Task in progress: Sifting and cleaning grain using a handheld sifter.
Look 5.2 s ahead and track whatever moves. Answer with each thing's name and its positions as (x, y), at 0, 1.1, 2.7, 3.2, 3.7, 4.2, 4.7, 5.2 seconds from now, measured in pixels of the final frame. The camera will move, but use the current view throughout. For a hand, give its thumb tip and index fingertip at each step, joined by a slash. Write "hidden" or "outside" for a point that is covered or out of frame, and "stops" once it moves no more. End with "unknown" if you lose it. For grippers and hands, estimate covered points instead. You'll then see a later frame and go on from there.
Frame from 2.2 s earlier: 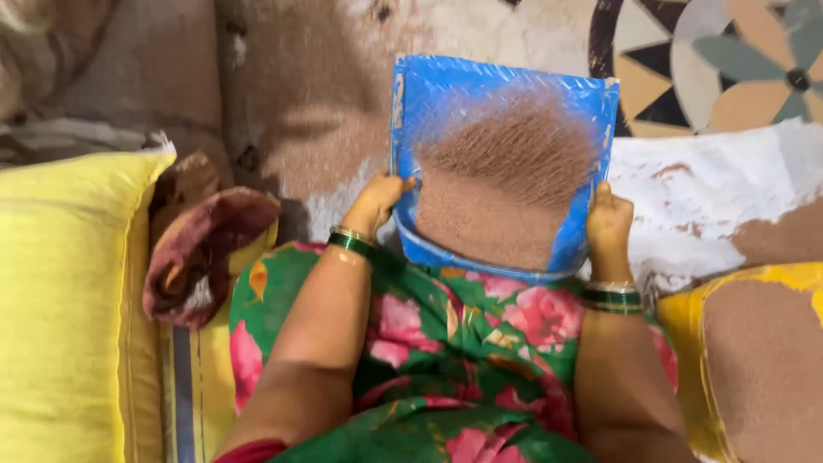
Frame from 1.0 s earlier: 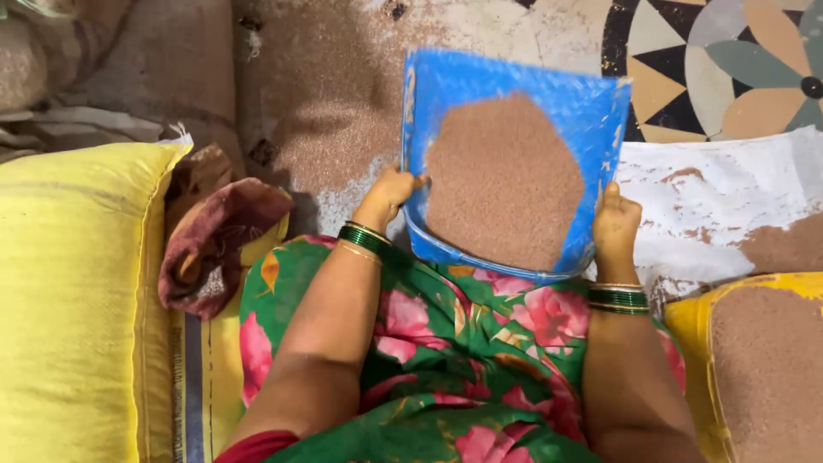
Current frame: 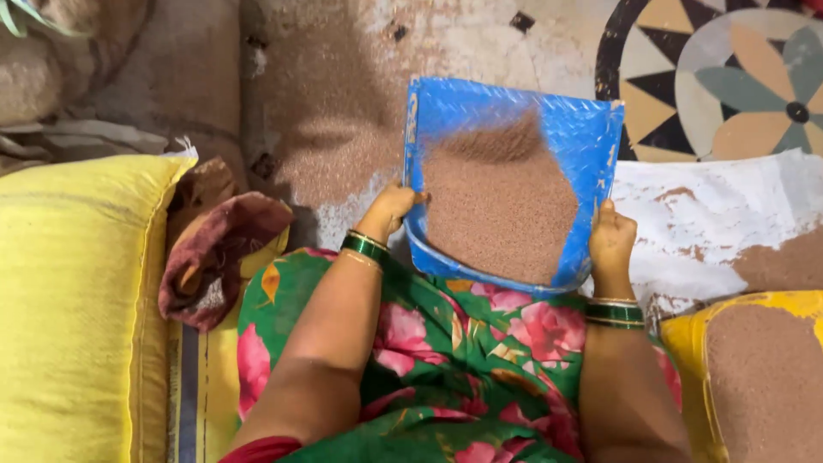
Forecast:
blue winnowing tray: (508, 183) (506, 178) (736, 250) outside outside (574, 228) (450, 155) (499, 171)
yellow winnowing tray: (761, 383) (761, 383) (761, 383) (761, 383) (761, 383) (761, 383) (735, 331) (729, 330)
left hand: (425, 190)/(423, 182) (424, 189)/(425, 182) (462, 129)/(455, 124) unknown
right hand: (610, 198)/(597, 227) (605, 198)/(594, 227) (686, 375)/(702, 350) outside outside (748, 366)/(687, 339) (674, 377)/(670, 376) (698, 405)/(689, 406)

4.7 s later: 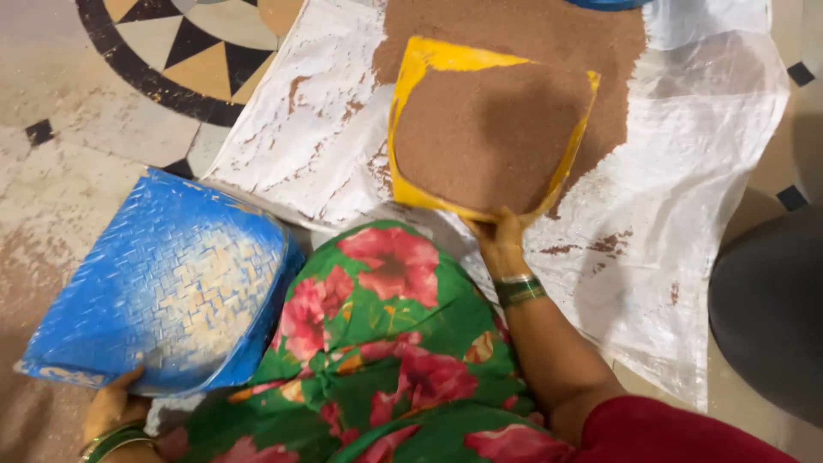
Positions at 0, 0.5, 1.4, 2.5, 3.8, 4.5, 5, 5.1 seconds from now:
blue winnowing tray: (167, 286) (195, 265) (195, 265) (195, 265) (201, 256) (196, 240) (147, 259) (158, 271)
yellow winnowing tray: (489, 129) (482, 109) (204, 146) (131, 147) (433, 178) (396, 228) stops
left hand: (134, 360)/(139, 348) (384, 112)/(397, 127) (41, 161)/(100, 112) outside (169, 328)/(200, 333) (146, 310)/(165, 322) (116, 332)/(128, 356) (118, 339)/(135, 347)
right hand: (496, 207)/(494, 209) (523, 209)/(520, 216) (394, 160)/(376, 136) (266, 122)/(276, 114) (505, 198)/(485, 187) (248, 171)/(270, 179) (227, 186)/(248, 204) (221, 190)/(237, 204)

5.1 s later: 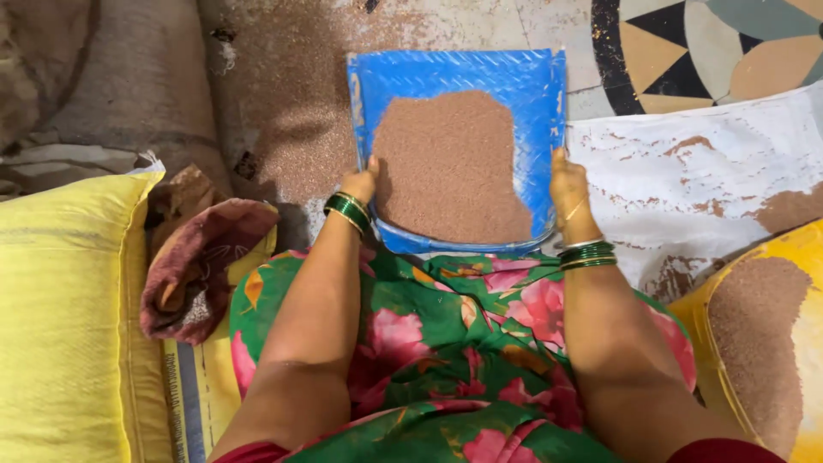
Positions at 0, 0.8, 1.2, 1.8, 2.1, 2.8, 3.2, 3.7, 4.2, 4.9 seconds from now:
blue winnowing tray: (459, 149) (483, 117) (470, 152) (488, 150) (503, 130) (482, 170) (485, 139) (491, 115) (479, 130) (478, 151)
left hand: (377, 157)/(367, 170) (367, 161)/(354, 141) (365, 139)/(381, 159) (405, 157)/(403, 170) (393, 166)/(399, 170) (396, 173)/(386, 184) (392, 180)/(398, 180) (371, 168)/(378, 165) (385, 176)/(384, 169) (390, 181)/(392, 179)
right hand: (563, 147)/(550, 164) (604, 166)/(587, 193) (583, 157)/(569, 187) (587, 161)/(578, 190) (600, 196)/(594, 191) (584, 175)/(576, 202) (595, 182)/(576, 203) (621, 172)/(601, 203) (625, 180)/(602, 208) (602, 186)/(588, 215)

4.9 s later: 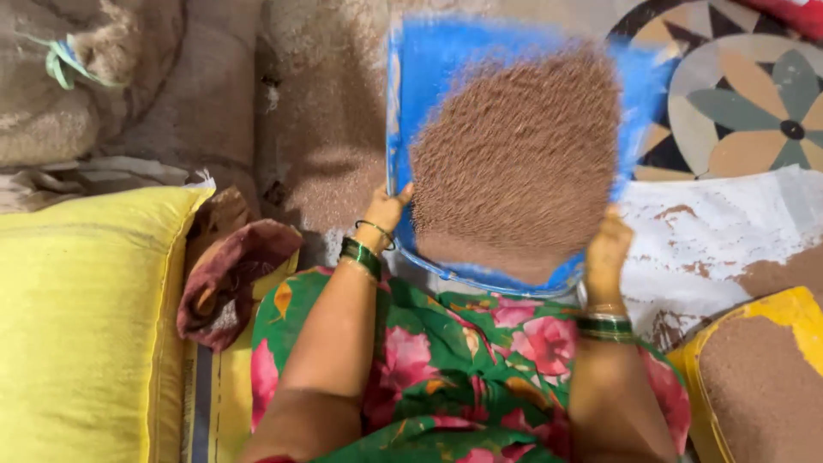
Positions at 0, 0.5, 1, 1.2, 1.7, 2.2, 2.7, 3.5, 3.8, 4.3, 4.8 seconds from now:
blue winnowing tray: (514, 154) (529, 138) (536, 124) (495, 183) (506, 162) (513, 146) (545, 124) (500, 199) (540, 131) (525, 148) (529, 143)
left hand: (412, 181)/(413, 180) (432, 171)/(434, 177) (410, 180)/(408, 167) (411, 204)/(407, 202) (418, 192)/(417, 187) (426, 188)/(426, 178) (415, 182)/(414, 172) (423, 214)/(423, 212) (420, 189)/(417, 187) (419, 197)/(419, 187) (416, 182)/(415, 170)
right hand: (616, 207)/(599, 233) (620, 202)/(598, 213) (641, 202)/(618, 231) (593, 199)/(584, 224) (609, 201)/(599, 226) (616, 198)/(598, 223) (654, 203)/(631, 232) (594, 209)/(587, 235) (640, 205)/(620, 234) (614, 209)/(587, 220) (627, 212)/(608, 242)

